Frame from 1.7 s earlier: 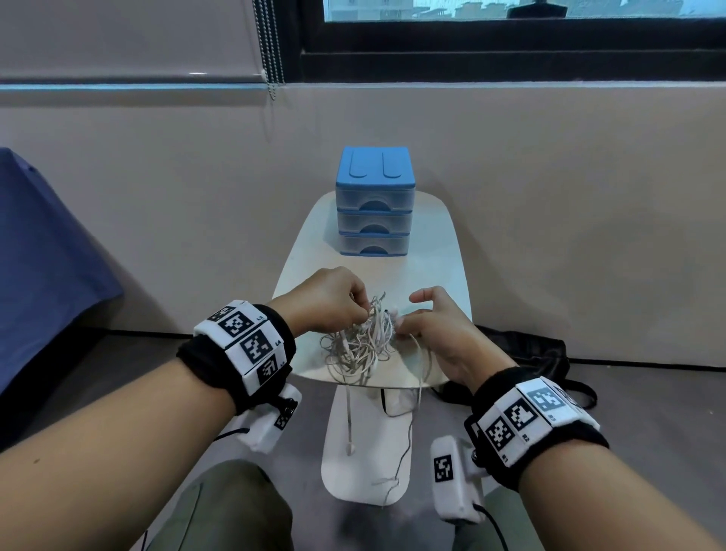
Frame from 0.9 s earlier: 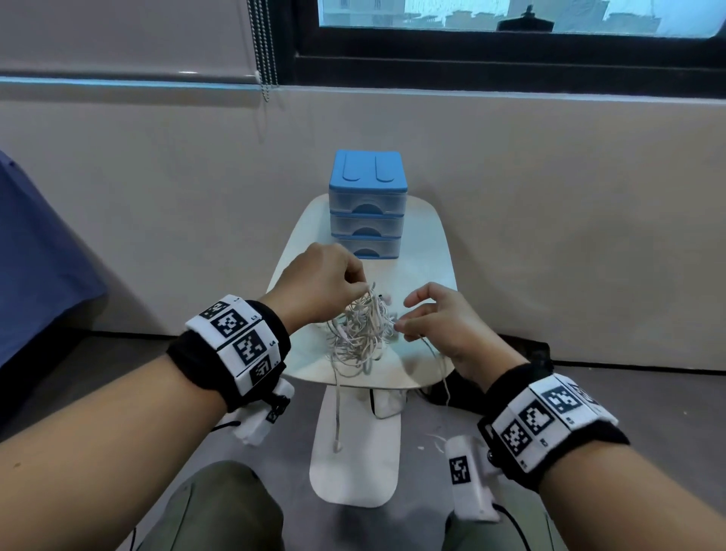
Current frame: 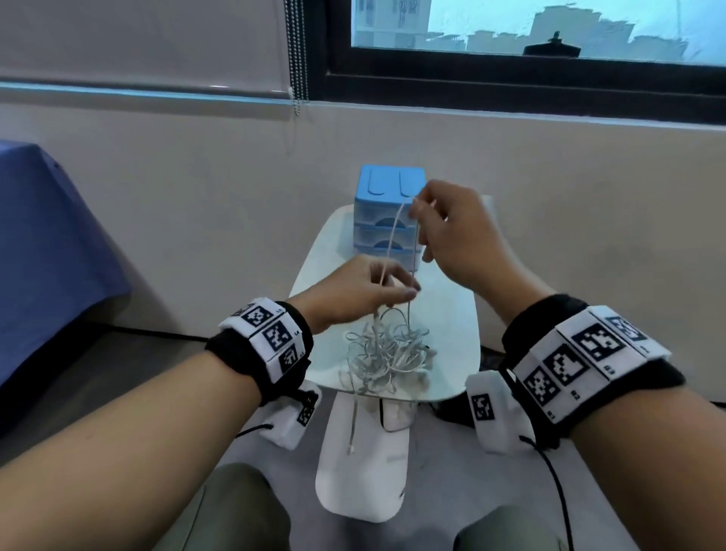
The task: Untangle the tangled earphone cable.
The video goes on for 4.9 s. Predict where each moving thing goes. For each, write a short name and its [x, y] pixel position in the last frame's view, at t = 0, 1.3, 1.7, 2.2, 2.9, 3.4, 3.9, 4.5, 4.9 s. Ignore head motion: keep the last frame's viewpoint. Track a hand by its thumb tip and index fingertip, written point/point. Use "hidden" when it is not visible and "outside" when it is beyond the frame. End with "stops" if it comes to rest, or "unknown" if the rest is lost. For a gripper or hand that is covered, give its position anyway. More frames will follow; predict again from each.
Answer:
tangled white earphone cables: [389, 350] [393, 362] [395, 362] [386, 356] [387, 360] [392, 356] [394, 344] [374, 333] [374, 343]
left hand: [411, 291]/[412, 292] [426, 339]/[421, 321] [414, 357]/[412, 340] [396, 296]/[392, 315] [378, 297]/[380, 292] [400, 317]/[385, 282] [372, 348]/[371, 338] [362, 309]/[370, 285] [377, 291]/[375, 314]
right hand: [414, 202]/[417, 221] [450, 161]/[431, 191] [587, 31]/[546, 50] [531, 257]/[527, 268] [367, 291]/[385, 302] [422, 252]/[424, 268] [466, 249]/[461, 264] [437, 300]/[436, 318] [416, 316]/[408, 324]

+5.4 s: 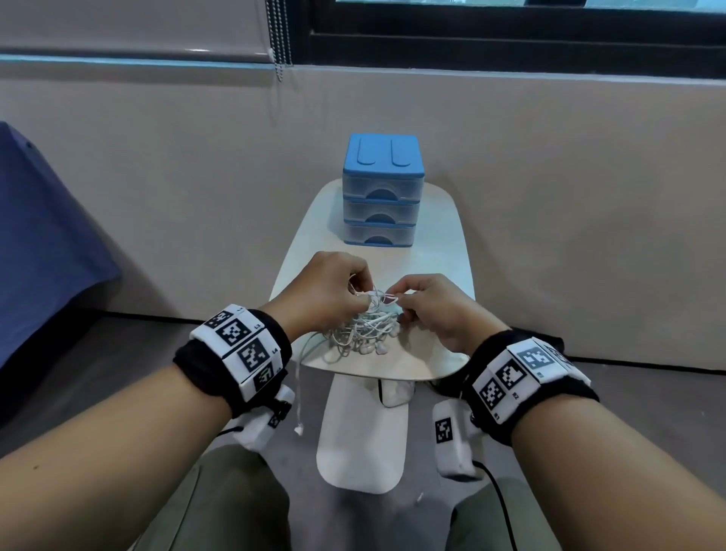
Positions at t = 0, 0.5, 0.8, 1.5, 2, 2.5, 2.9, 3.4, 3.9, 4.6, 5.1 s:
tangled white earphone cables: [368, 325] [367, 327] [365, 322] [366, 319] [370, 327] [384, 343] [377, 335] [377, 326] [391, 340] [390, 332] [391, 332]
left hand: [365, 297]/[370, 296] [378, 289]/[372, 296] [372, 288]/[371, 292] [369, 273]/[366, 276] [387, 248]/[380, 257] [413, 309]/[411, 311] [402, 257]/[408, 272] [394, 194]/[410, 203] [411, 327]/[414, 293] [395, 330]/[390, 297] [390, 332]/[386, 306]
right hand: [398, 301]/[386, 303] [389, 304]/[385, 305] [392, 300]/[385, 302] [393, 287]/[392, 279] [394, 270]/[396, 283] [368, 197]/[378, 197] [455, 219]/[445, 158] [393, 244]/[387, 261] [414, 101]/[396, 132] outside/[511, 2] outside

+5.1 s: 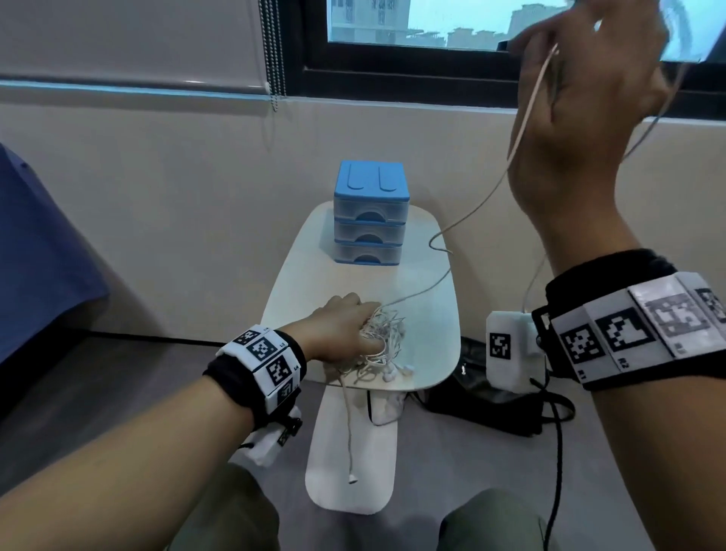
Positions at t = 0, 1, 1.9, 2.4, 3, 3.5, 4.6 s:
tangled white earphone cables: [380, 344] [375, 348] [397, 233] [391, 261] [387, 306] [383, 307] [371, 318]
left hand: [379, 346]/[375, 322] [357, 371]/[373, 301] [405, 195]/[409, 171] [403, 218]/[407, 213] [387, 334]/[383, 324] [382, 340]/[375, 324] [365, 306]/[366, 311]
right hand: [556, 38]/[523, 46] [399, 328]/[377, 321] [408, 285]/[402, 306] [408, 285]/[403, 307] [404, 278]/[398, 292] [398, 265]/[393, 278] [388, 303]/[383, 305]

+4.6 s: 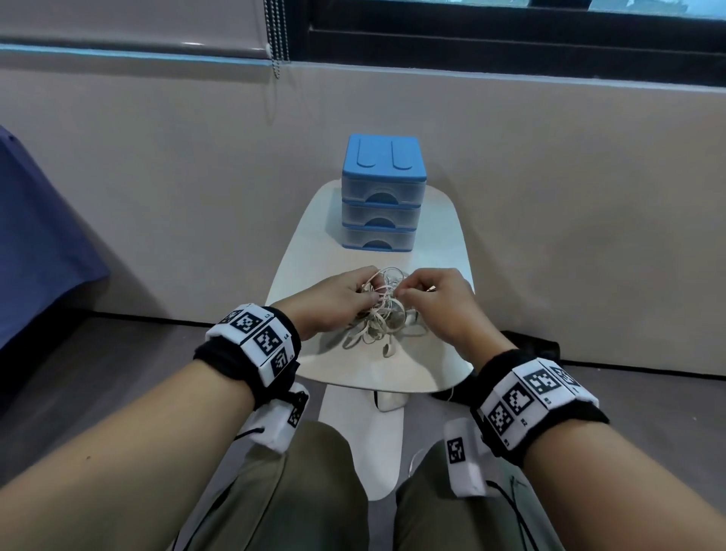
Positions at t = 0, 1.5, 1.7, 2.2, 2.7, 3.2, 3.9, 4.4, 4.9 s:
tangled white earphone cables: [382, 310] [386, 318] [387, 316] [396, 289] [400, 279] [402, 298] [406, 290] [367, 282] [379, 296]
left hand: [376, 297]/[378, 302] [403, 292]/[387, 299] [380, 275]/[376, 283] [400, 248]/[410, 251] [404, 235]/[411, 227] [391, 230]/[402, 237] [398, 233]/[394, 249] [399, 215]/[394, 229] [393, 210]/[390, 223]
right hand: [402, 294]/[396, 296] [400, 306]/[404, 305] [412, 303]/[421, 309] [412, 233]/[412, 247] [413, 194]/[410, 219] [405, 216]/[404, 241] [462, 155]/[477, 182] [393, 179]/[394, 217] [398, 215]/[425, 221]

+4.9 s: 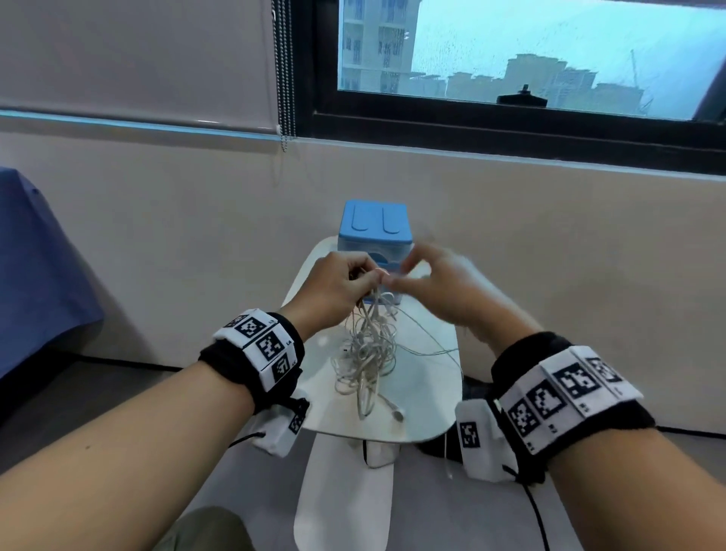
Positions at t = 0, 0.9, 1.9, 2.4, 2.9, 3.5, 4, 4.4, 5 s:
tangled white earphone cables: [368, 350] [363, 352] [363, 355] [371, 356] [375, 355] [373, 362] [359, 360] [350, 361] [367, 359]
left hand: [382, 272]/[379, 284] [388, 275]/[387, 288] [367, 299]/[367, 305] [368, 339]/[378, 328] [379, 339]/[383, 325] [368, 331]/[382, 344] [348, 320]/[372, 334] [340, 317]/[362, 327] [367, 344]/[366, 328]
right hand: [386, 278]/[409, 284] [383, 280]/[405, 299] [549, 189]/[554, 216] [399, 353]/[411, 369] [397, 373]/[399, 381] [418, 320]/[420, 330] [377, 337]/[376, 342] [362, 344]/[366, 347] [398, 307]/[399, 323]

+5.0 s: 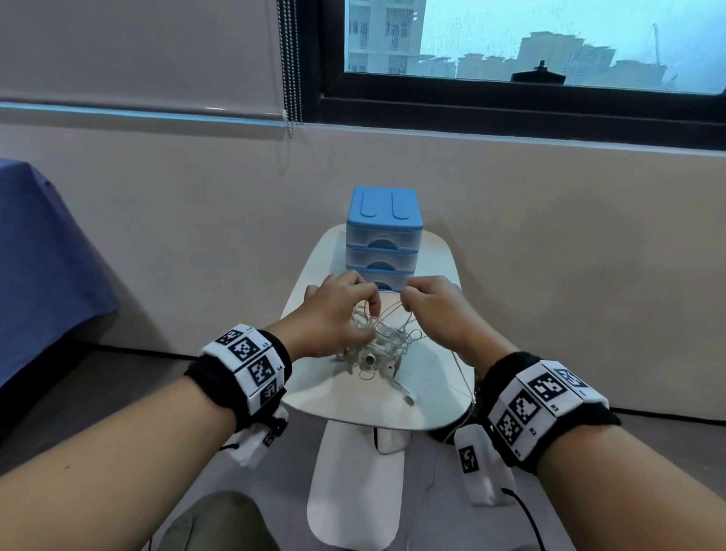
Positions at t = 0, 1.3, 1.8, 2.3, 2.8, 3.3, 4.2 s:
tangled white earphone cables: [377, 347] [391, 345] [386, 348] [375, 340] [365, 331] [379, 343] [379, 348]
left hand: [376, 332]/[375, 316] [388, 288]/[379, 303] [369, 300]/[366, 315] [341, 297]/[342, 310] [333, 285]/[333, 301] [364, 322]/[362, 328] [376, 319]/[377, 329]
right hand: [408, 294]/[409, 310] [425, 257]/[434, 267] [551, 81]/[539, 84] [708, 63]/outside [457, 302]/[473, 312] [455, 343]/[456, 342] [448, 320]/[451, 301]

